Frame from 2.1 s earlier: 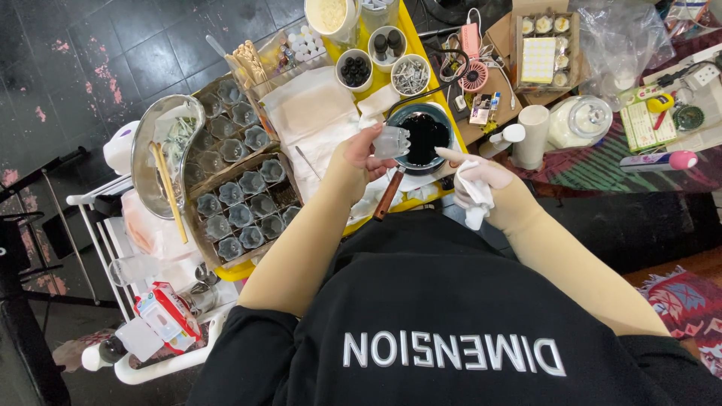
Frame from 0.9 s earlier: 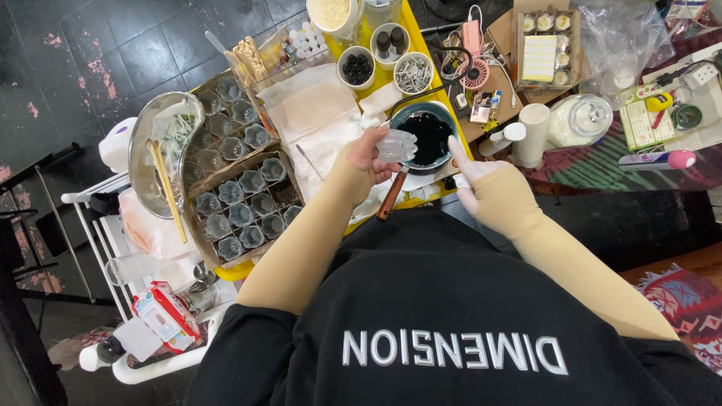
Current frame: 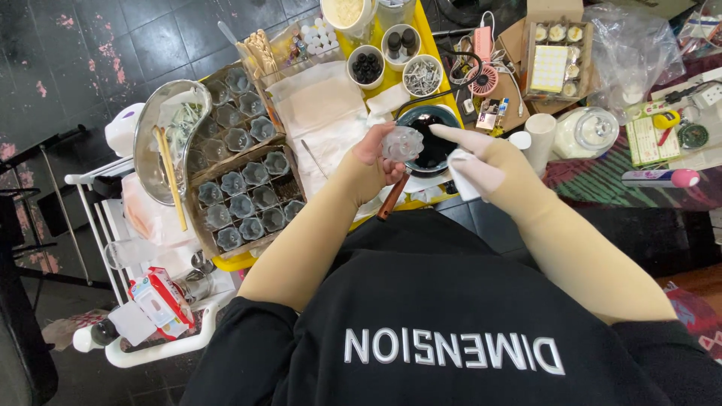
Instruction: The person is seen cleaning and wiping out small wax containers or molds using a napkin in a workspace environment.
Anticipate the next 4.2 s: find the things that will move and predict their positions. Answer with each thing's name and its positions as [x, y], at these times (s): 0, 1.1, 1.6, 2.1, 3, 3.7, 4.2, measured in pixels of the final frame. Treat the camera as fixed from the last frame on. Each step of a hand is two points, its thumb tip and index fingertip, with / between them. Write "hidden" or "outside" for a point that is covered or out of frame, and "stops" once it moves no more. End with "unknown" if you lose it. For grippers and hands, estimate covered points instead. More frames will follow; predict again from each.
clear faceted candle cup: [402, 144] [413, 148] [407, 143] [408, 143] [387, 157] [377, 161] [376, 164]
white paper napkin: [464, 176] [468, 188] [469, 192] [455, 173] [424, 130] [409, 181] [393, 165]
left hand: [389, 123]/[405, 138] [423, 164]/[412, 131] [413, 153]/[403, 125] [408, 149]/[402, 126] [364, 142]/[388, 143] [356, 150]/[375, 148] [359, 161]/[372, 148]
right hand: [455, 165]/[435, 132] [461, 167]/[434, 147] [472, 187]/[471, 140] [482, 185]/[474, 142] [431, 117]/[436, 74] [423, 177]/[401, 136] [418, 143]/[395, 106]

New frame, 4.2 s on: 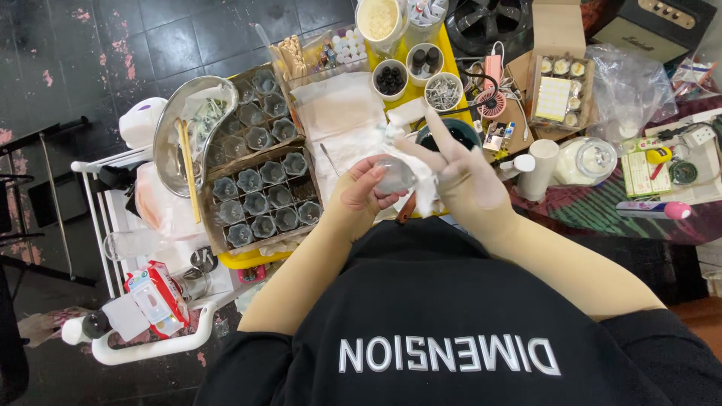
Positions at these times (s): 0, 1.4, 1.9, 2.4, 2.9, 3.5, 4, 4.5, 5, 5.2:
clear faceted candle cup: [394, 175] [407, 179] [417, 190] [391, 179] [401, 186] [398, 190] [405, 190] [402, 185] [406, 208] [404, 210]
white paper napkin: [420, 177] [419, 183] [434, 175] [479, 145] [450, 178] [430, 203] [454, 168] [417, 188] [426, 200] [426, 199]
left hand: [379, 170]/[390, 159] [410, 182]/[413, 159] [426, 205]/[423, 172] [366, 169]/[396, 156] [376, 171]/[415, 165] [391, 177]/[413, 169] [386, 178]/[409, 168] [414, 209]/[388, 147] [405, 231]/[408, 184] [404, 230]/[402, 188]
right hand: [447, 157]/[427, 120] [426, 174]/[415, 152] [426, 160]/[412, 169] [459, 171]/[456, 164] [458, 161]/[442, 154] [432, 204]/[422, 182] [458, 154]/[439, 153] [419, 181]/[408, 158] [411, 198]/[398, 180] [409, 184]/[386, 194]

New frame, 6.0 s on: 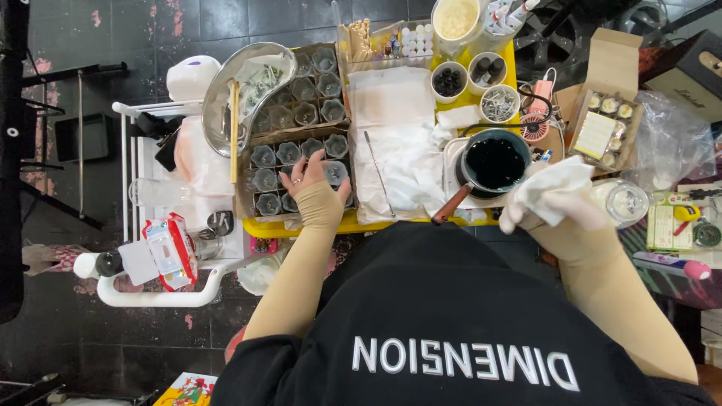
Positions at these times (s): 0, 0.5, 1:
white paper napkin: [549, 188] [593, 174] [560, 180]
left hand: [349, 182]/[324, 151] [346, 185]/[321, 159] [350, 203]/[321, 184]
right hand: [549, 200]/[530, 187] [609, 184]/[583, 166] [579, 188]/[548, 167]

